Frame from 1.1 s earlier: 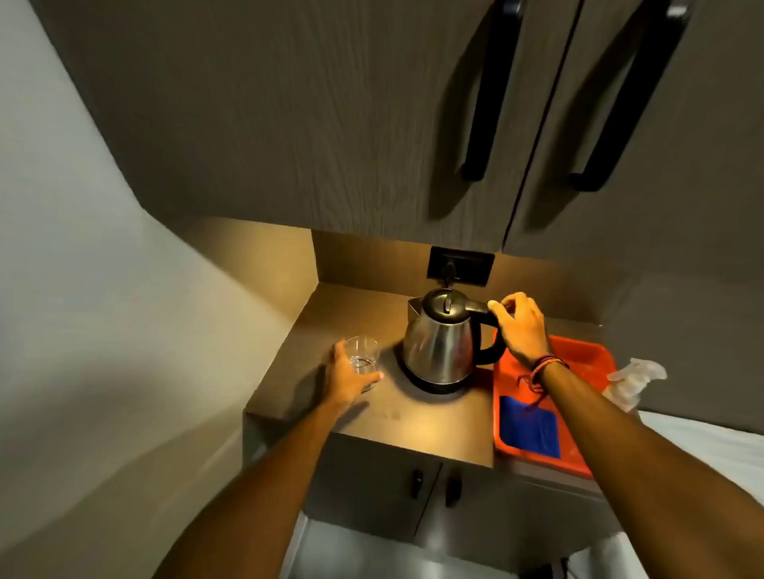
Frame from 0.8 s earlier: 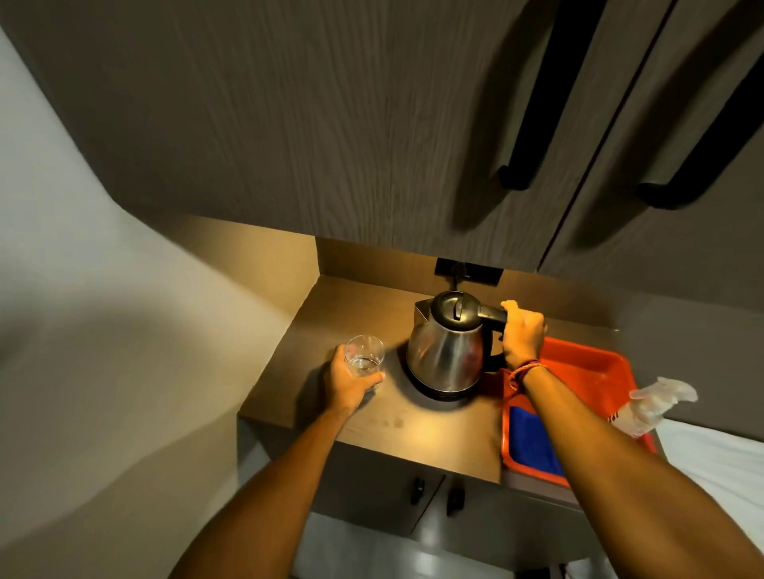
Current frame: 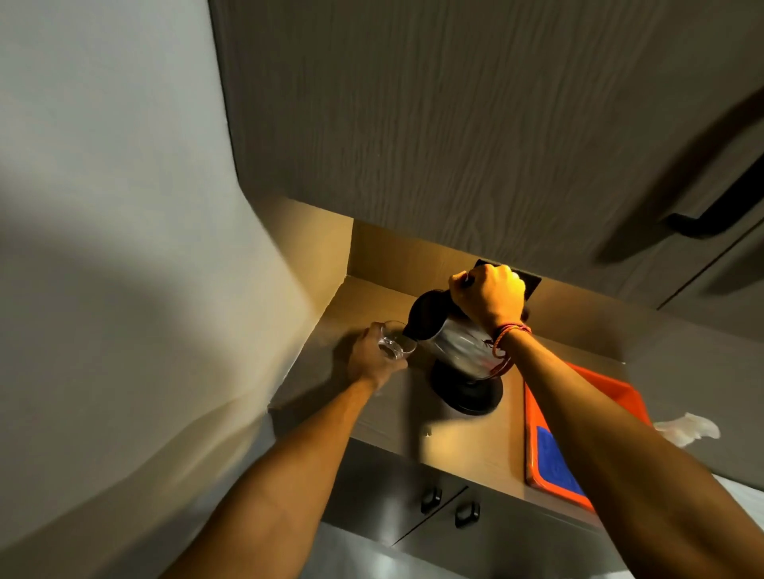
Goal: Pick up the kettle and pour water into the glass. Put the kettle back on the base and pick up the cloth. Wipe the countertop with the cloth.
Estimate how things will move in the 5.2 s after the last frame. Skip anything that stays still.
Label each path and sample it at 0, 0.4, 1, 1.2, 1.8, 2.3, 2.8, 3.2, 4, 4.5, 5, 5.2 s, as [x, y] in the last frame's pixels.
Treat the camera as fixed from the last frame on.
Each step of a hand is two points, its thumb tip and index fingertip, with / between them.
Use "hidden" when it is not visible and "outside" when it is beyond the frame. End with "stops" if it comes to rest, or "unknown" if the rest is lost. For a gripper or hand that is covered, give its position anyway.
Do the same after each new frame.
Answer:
stainless steel kettle: [465, 342] [449, 331] [457, 328] [471, 337] [482, 352] [482, 365] stops
clear drinking glass: [395, 343] [393, 342] [398, 343] [400, 341] [406, 347] [408, 347] [408, 351] [408, 351] [408, 351] [408, 349] [375, 333] [355, 325]
blue cloth: [555, 463] [555, 463] [555, 463] [555, 463] [555, 463] [555, 463] [551, 459] [565, 463] [435, 423] [423, 427] [404, 405] [401, 377]
left hand: [409, 362]/[391, 333] [403, 362]/[387, 330] [409, 366]/[390, 331] [416, 362]/[395, 332] [424, 368]/[398, 337] [427, 368]/[398, 331] [533, 439]/[541, 415] [563, 471]/[554, 449] [424, 400]/[418, 404] [422, 369]/[384, 330] [394, 350]/[369, 319] [376, 343]/[349, 309]

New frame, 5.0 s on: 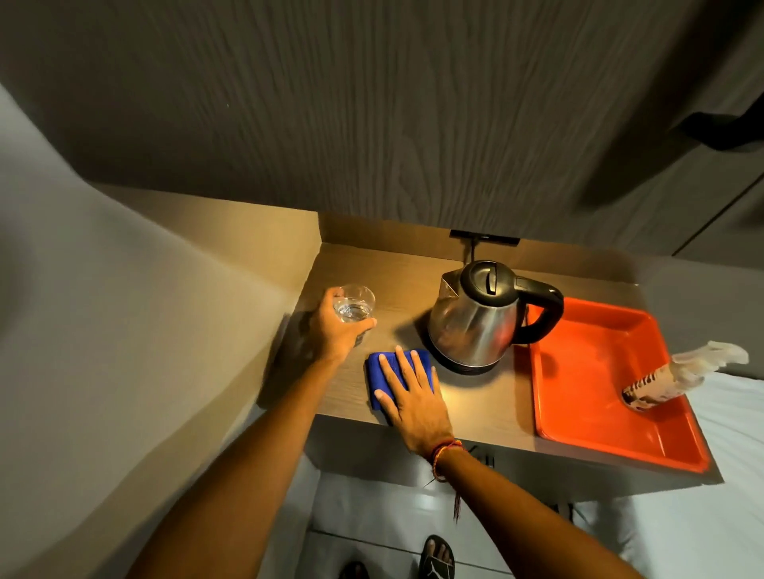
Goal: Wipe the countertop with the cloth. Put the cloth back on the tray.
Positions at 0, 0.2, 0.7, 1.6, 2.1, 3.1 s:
clear drinking glass: [353, 307] [329, 304] [305, 322] [395, 332] [393, 340] [393, 340]
blue cloth: [398, 377] [391, 347] [364, 335] [442, 403] [456, 399] [598, 417]
left hand: [376, 323]/[344, 293] [353, 320]/[318, 288] [329, 336]/[291, 299] [414, 353]/[388, 316] [450, 390]/[432, 388] [574, 389]/[563, 363]
right hand: [380, 392]/[386, 357] [373, 360]/[382, 327] [344, 349]/[352, 317] [433, 413]/[444, 376] [466, 400]/[470, 396] [600, 397]/[615, 386]

